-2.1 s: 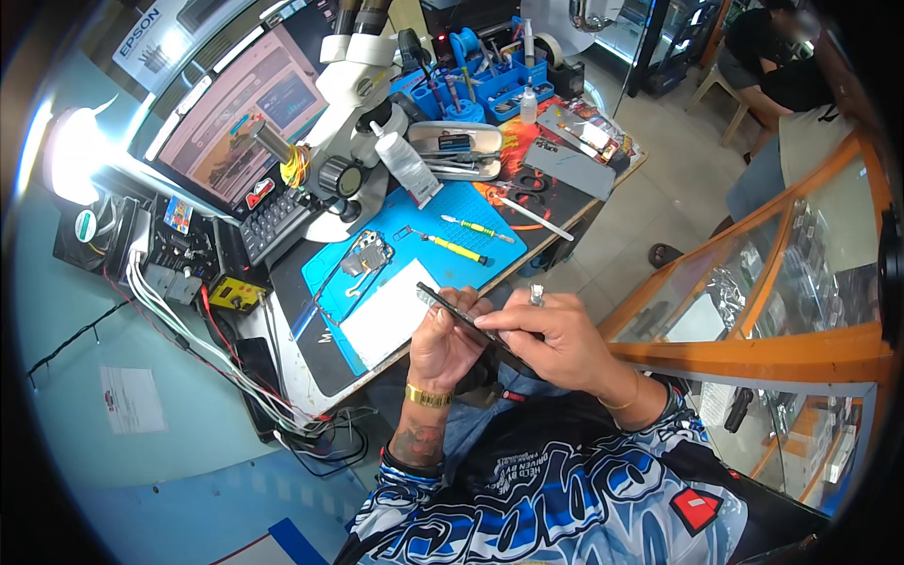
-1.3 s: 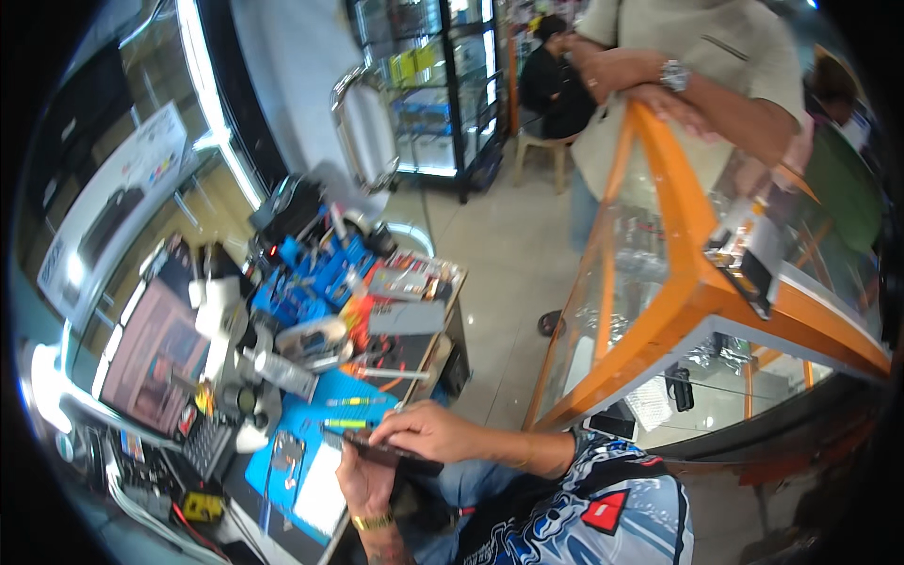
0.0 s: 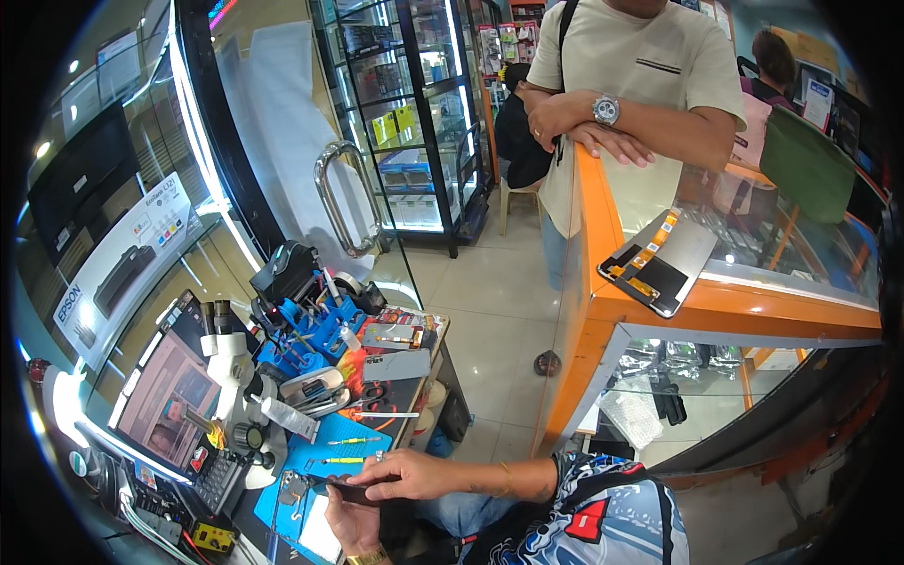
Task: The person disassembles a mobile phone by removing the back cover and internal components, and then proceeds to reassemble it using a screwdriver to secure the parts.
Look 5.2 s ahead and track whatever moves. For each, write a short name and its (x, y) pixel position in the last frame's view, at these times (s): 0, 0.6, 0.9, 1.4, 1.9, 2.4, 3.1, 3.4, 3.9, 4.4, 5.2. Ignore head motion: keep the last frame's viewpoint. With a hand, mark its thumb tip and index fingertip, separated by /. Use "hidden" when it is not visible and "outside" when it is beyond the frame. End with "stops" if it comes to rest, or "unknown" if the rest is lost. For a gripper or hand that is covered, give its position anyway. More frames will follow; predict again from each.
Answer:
black smartphone with open back: (350, 493) (339, 511) (356, 505) (339, 547) (342, 551) (364, 558) (376, 553) (376, 551) (388, 554) stops
left hand: (327, 487)/(333, 475) (310, 507)/(320, 495) (330, 499)/(336, 481) (318, 541)/(318, 530) outside/(325, 526) (376, 562)/(344, 526) (396, 557)/(373, 523) (396, 555)/(373, 522) (402, 561)/(392, 526) (406, 564)/(394, 522) outside/(403, 527)
right hand: (371, 498)/(349, 483) (370, 519)/(345, 499) (392, 519)/(368, 494) (395, 554)/(362, 536) (381, 544)/(351, 535) (356, 540)/(350, 534) (366, 538)/(359, 534) (371, 536)/(360, 533) (378, 536)/(376, 530) stops

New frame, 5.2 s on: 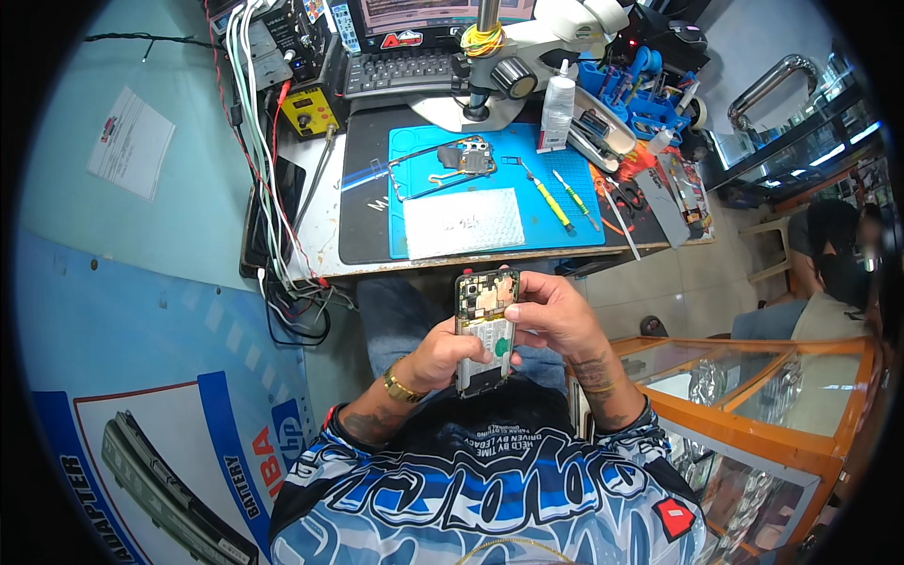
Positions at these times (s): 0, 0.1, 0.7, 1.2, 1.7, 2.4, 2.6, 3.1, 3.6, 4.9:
black smartphone with open back: (484, 331) (484, 330) (458, 302) (483, 287) (497, 240) (485, 200) (485, 202) (482, 204) (488, 202) (493, 208)
bundle of white charging cables: (343, 299) (343, 299) (343, 299) (343, 299) (343, 299) (352, 315) (370, 351) (349, 346) (387, 327) (434, 331)
left hand: (481, 357)/(522, 318) (480, 357)/(517, 319) (486, 304)/(489, 278) (460, 280)/(470, 266) (413, 315)/(409, 305) (364, 315)/(356, 322) (380, 361)/(377, 360) (355, 353)/(350, 351) (398, 332)/(398, 321) (427, 339)/(425, 327)
right hand: (509, 309)/(496, 299) (505, 308)/(493, 298) (470, 355)/(474, 291) (475, 325)/(470, 295) (504, 241)/(497, 229) (482, 220)/(474, 216) (484, 220)/(471, 209) (492, 222)/(497, 229) (491, 212)/(506, 217) (501, 225)/(485, 213)

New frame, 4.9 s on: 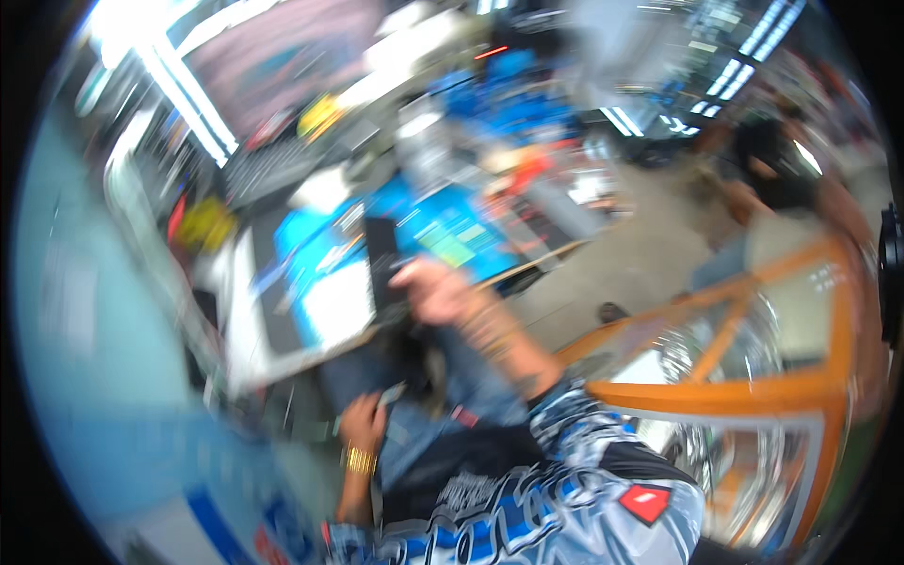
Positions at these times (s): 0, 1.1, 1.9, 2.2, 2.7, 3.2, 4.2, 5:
black smartphone with open back: (386, 271) (363, 265) (363, 253) (397, 285) (382, 301) (395, 302) (363, 290) (364, 253)
bundle of white charging cables: (384, 398) hidden hidden hidden (294, 404) stops
left hand: (383, 406)/(377, 396) (369, 394)/(360, 392) (354, 414)/(348, 403) (355, 400)/(349, 375) (371, 308)/(373, 294) (383, 310)/(384, 292) (357, 332)/(360, 303) (309, 319)/(317, 322)
right hand: (398, 284)/(381, 278) (375, 271)/(368, 268) (366, 258)/(354, 253) (403, 302)/(389, 299) (420, 291)/(393, 297) (451, 260)/(389, 266) (389, 326)/(371, 301) (379, 283)/(367, 270)

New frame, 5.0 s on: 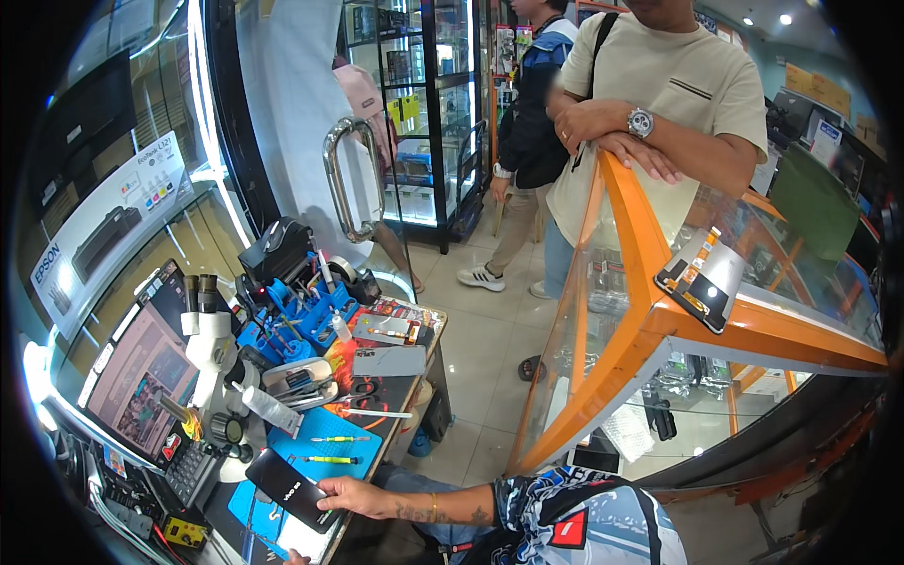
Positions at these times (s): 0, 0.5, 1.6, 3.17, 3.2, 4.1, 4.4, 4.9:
black smartphone with open back: (292, 492) (291, 487) (292, 496) (324, 516) (324, 515) (326, 521) stops
left hand: (295, 555)/(303, 553) (295, 556)/(288, 549) (315, 499)/(291, 492) (321, 536)/(311, 493) (321, 536)/(312, 494) (311, 546)/(324, 497) (311, 547)/(323, 496) (322, 551)/(328, 497)
right hand: (317, 505)/(304, 501) (315, 503)/(306, 500) (324, 514)/(322, 501) (316, 492)/(316, 488) (317, 493)/(316, 488) (325, 483)/(314, 485) (321, 487)/(311, 490) (327, 494)/(314, 497)

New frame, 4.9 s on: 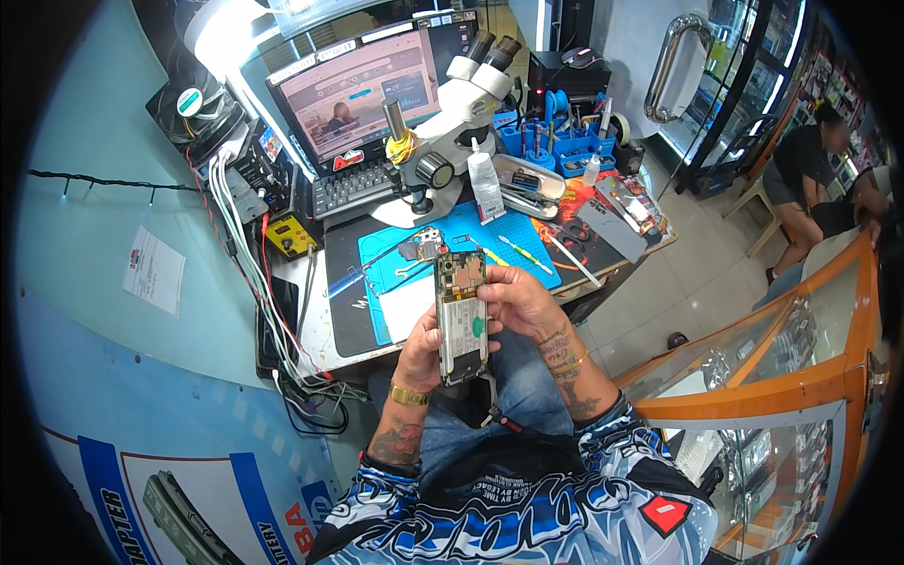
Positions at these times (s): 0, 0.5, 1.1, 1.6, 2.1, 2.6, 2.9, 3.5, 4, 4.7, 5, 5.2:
black smartphone with open back: (462, 316) (462, 322) (435, 280) (432, 266) (437, 269) (436, 269) (433, 269) (439, 267) (439, 268) (420, 275) stops
left hand: (435, 333)/(476, 293) (435, 341)/(476, 299) (449, 294)/(436, 277) (413, 284)/(419, 269) (417, 290)/(423, 270) (405, 289)/(418, 270) (405, 289)/(420, 269) (410, 288)/(423, 268) (425, 287)/(425, 266) (409, 287)/(416, 276) (409, 285)/(414, 267) (411, 285)/(413, 268)
right hand: (484, 288)/(467, 282) (482, 295)/(464, 283) (455, 315)/(447, 291) (460, 270)/(444, 262) (469, 270)/(446, 264) (487, 248)/(444, 266) (487, 247)/(443, 266) (493, 247)/(449, 264) (485, 253)/(446, 265) (437, 273)/(432, 267) (437, 255)/(428, 249) (441, 256)/(431, 247)

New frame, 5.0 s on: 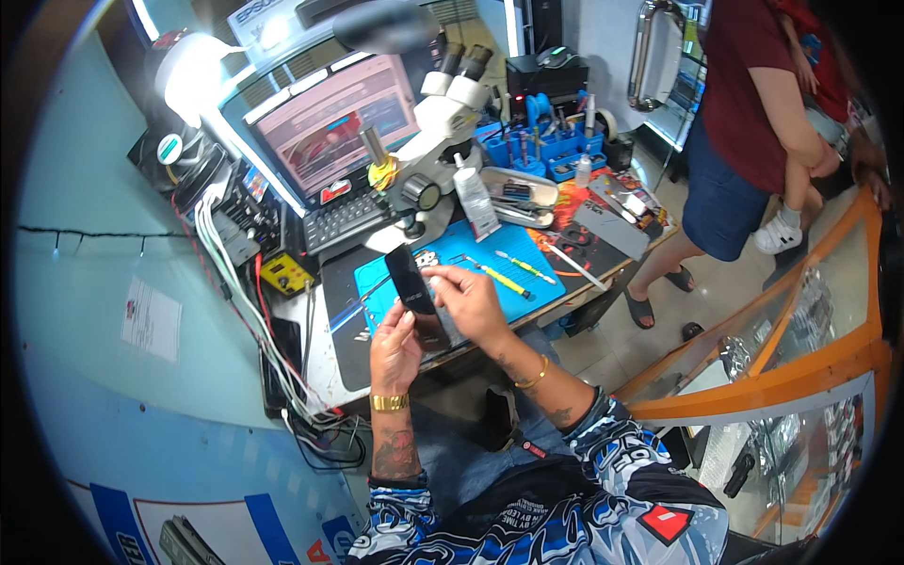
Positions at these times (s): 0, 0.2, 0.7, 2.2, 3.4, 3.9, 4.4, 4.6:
black smartphone with open back: (417, 299) (418, 299) (413, 293) (429, 296) (431, 287) (409, 290) stops
left hand: (409, 313)/(412, 294) (410, 313)/(411, 295) (404, 322)/(409, 307) (417, 311)/(413, 291) (419, 308)/(410, 290) (397, 310)/(390, 292) stops
right hand: (433, 279)/(423, 274) (437, 280)/(426, 272) (440, 296)/(430, 284) (463, 305)/(457, 293) (465, 289)/(455, 288) (437, 292)/(436, 301) stops

